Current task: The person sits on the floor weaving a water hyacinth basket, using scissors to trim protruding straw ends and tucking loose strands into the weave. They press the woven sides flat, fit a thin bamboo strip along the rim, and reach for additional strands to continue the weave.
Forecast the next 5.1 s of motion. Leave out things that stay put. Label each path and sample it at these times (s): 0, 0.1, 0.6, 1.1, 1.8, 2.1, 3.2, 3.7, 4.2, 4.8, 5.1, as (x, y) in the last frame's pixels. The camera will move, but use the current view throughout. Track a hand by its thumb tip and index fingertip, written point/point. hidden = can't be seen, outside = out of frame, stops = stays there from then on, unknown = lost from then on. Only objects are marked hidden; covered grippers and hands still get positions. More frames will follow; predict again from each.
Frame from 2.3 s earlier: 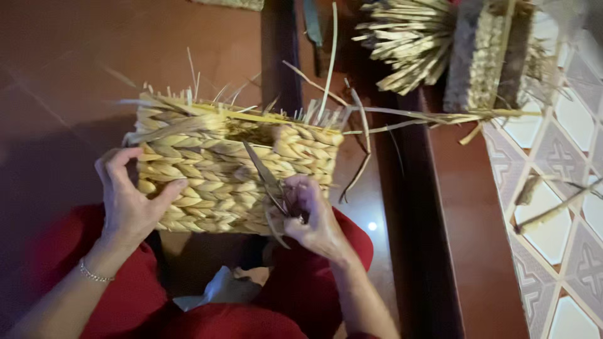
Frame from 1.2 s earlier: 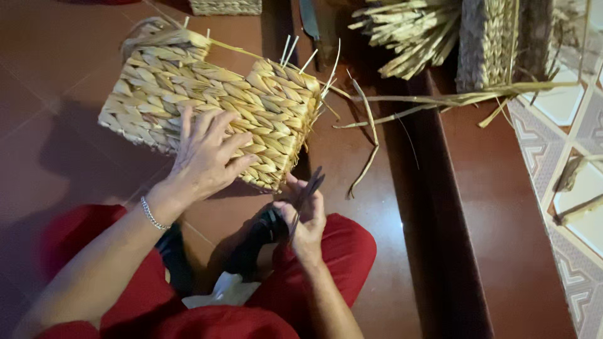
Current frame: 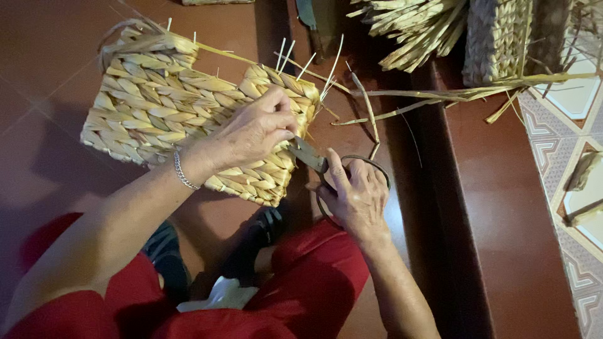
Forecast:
large dark metal scissors: (322, 167) (322, 163) (327, 162) (320, 198) (279, 191) (283, 191) (312, 199) (241, 173) (213, 151) (257, 143) (306, 163)
left hand: (289, 134)/(292, 132) (292, 136)/(294, 133) (299, 121)/(294, 122) (253, 183)/(251, 178) (253, 166)/(248, 163) (254, 161)/(249, 158) (167, 134)/(170, 126) (161, 118)/(163, 114) (171, 118)/(179, 113) (144, 108)/(154, 101) (221, 155)/(223, 149)
right hand: (315, 186)/(328, 150) (313, 184)/(328, 148) (315, 174)/(331, 146) (310, 219)/(321, 181) (276, 214)/(277, 169) (289, 211)/(282, 167) (310, 219)/(317, 182) (245, 195)/(241, 155) (220, 172)/(209, 127) (248, 165)/(254, 123) (298, 183)/(309, 148)

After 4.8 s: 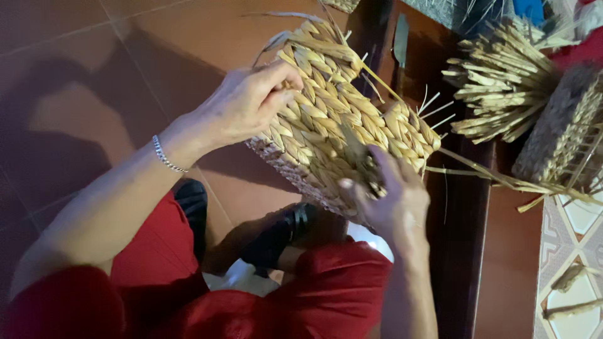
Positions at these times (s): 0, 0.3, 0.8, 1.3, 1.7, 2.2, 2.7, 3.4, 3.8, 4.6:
woven water hyacinth basket: (337, 127) (337, 127) (337, 127) (337, 127) (337, 127) (337, 127) (337, 127) (337, 127) (337, 127) (278, 103)
large dark metal scissors: (366, 165) (394, 197) (349, 182) (336, 179) (351, 245) (314, 222) (310, 213) (296, 238) (342, 263) (329, 182)
left hand: (289, 94)/(295, 90) (323, 159)/(325, 154) (322, 140)/(318, 141) (338, 138)/(332, 142) (281, 183)/(281, 182) (294, 178)/(291, 182) (292, 180)/(288, 183) (250, 208)/(250, 199) (338, 250)/(356, 211) (220, 139)/(199, 80)
right hand: (347, 180)/(371, 146) (377, 211)/(403, 185) (346, 209)/(362, 170) (334, 196)/(345, 158) (349, 272)/(345, 241) (313, 237)/(306, 220) (301, 221)/(302, 209) (288, 256)/(298, 231) (335, 267)/(332, 248) (334, 165)/(325, 163)

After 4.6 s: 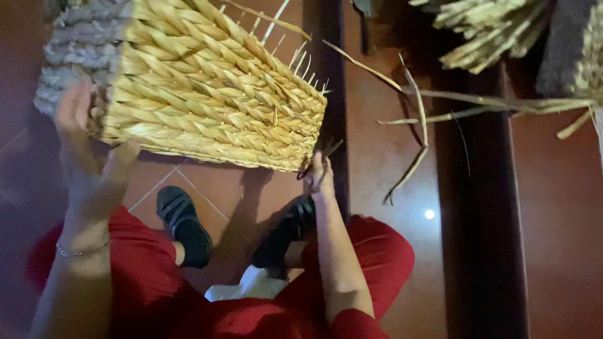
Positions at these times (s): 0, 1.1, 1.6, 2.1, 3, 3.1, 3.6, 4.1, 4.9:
woven water hyacinth basket: (188, 89) (217, 139) (211, 137) stops
large dark metal scissors: (318, 160) (381, 190) (350, 197) (342, 191) (331, 181) (327, 180) (335, 181) (335, 219) (309, 215)
left hand: (132, 144)/(84, 90) (130, 169)/(112, 143) (307, 176)/(312, 167) (309, 173)/(314, 168) (307, 165)/(304, 163) (308, 164)/(306, 162) (304, 155)/(301, 158) (283, 201)/(281, 196) (285, 206)/(287, 208)
right hand: (317, 140)/(310, 141) (372, 189)/(374, 180) (338, 214)/(353, 183) (333, 211)/(345, 178) (325, 205)/(335, 171) (324, 204)/(329, 169) (328, 202)/(339, 170) (327, 232)/(329, 213) (303, 227)/(309, 219)

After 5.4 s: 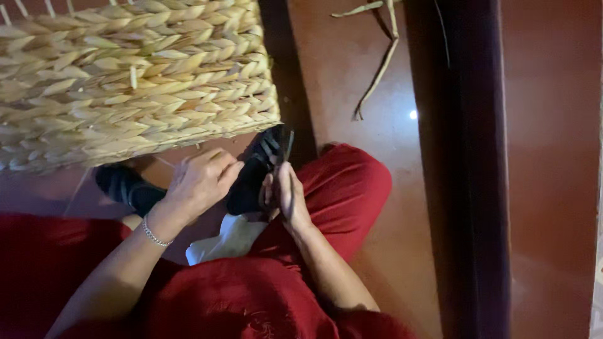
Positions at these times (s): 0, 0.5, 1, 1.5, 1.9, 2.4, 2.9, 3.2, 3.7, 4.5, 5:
large dark metal scissors: (285, 165) (274, 159) (275, 157) (276, 155) (278, 154) (281, 163) (276, 168) (272, 165) (273, 158) (285, 153) (292, 139)
left hand: (238, 166)/(232, 165) (250, 143)/(252, 141) (250, 146)/(252, 143) (253, 146)/(255, 142) (254, 146)/(255, 143) (279, 130)/(277, 123) (281, 119)/(281, 117) (285, 118)/(285, 115) (285, 124)/(286, 120) (297, 92)/(307, 81) (275, 88)/(266, 71)
right hand: (287, 161)/(270, 176) (262, 158)/(270, 141) (265, 157)/(267, 144) (265, 159)/(273, 140) (268, 157)/(273, 143) (272, 158)/(271, 145) (266, 171)/(272, 156) (262, 168)/(272, 151) (261, 157)/(270, 143) (274, 156)/(286, 138) (279, 143)/(290, 122)

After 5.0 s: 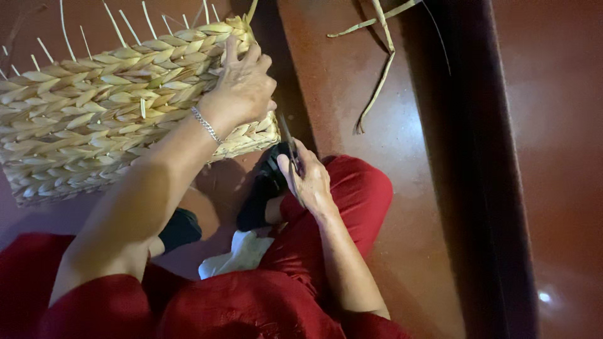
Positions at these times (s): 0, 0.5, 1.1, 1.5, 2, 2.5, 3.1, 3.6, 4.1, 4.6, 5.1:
woven water hyacinth basket: (132, 113) (132, 113) (132, 113) (132, 113) (132, 113) (132, 113) (132, 113) (128, 103) (112, 103) (100, 102) (100, 102)
large dark metal scissors: (293, 153) (296, 151) (305, 117) (278, 105) (271, 106) (277, 107) (251, 102) (247, 108) stops
left hand: (274, 107)/(265, 92) (273, 89)/(277, 92) (243, 93)/(239, 90) (232, 86)/(237, 78) (243, 85)/(244, 78) (209, 100)/(213, 93) (172, 103)/(162, 98) (154, 29)/(146, 31) (142, 11)/(130, 9) (140, 11)/(125, 6) (158, 59)/(149, 42)
right hand: (280, 159)/(291, 138) (283, 155)/(292, 133) (300, 139)/(306, 100) (287, 126)/(275, 89) (280, 123)/(270, 87) (280, 132)/(275, 92) (259, 122)/(244, 83) (263, 129)/(244, 91) (264, 131)/(245, 93) (263, 133)/(246, 94) (268, 130)/(244, 93)

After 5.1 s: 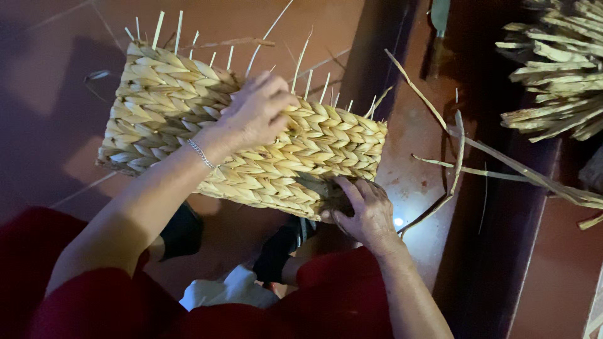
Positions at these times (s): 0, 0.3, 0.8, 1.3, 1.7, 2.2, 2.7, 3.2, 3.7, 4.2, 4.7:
large dark metal scissors: (329, 189) (341, 182) (320, 135) (316, 125) (311, 124) (308, 124) (305, 125) (304, 126) stops
left hand: (292, 114)/(296, 100) (289, 130)/(295, 128) (290, 107)/(297, 105) (289, 105)/(296, 107) (288, 104)/(295, 106) (290, 105)/(297, 107) (286, 100)/(292, 100) (286, 97)/(290, 98) (287, 95)/(287, 95) (278, 86)/(280, 89) (281, 85)/(285, 86)
right hand: (335, 213)/(338, 177) (336, 203)/(346, 167) (318, 156)/(324, 117) (323, 149)/(325, 110) (316, 146)/(317, 108) (303, 145)/(314, 108) (303, 142)/(313, 104) (299, 145)/(311, 108) (295, 146)/(312, 112) (294, 143)/(308, 109) (292, 145)/(307, 107)

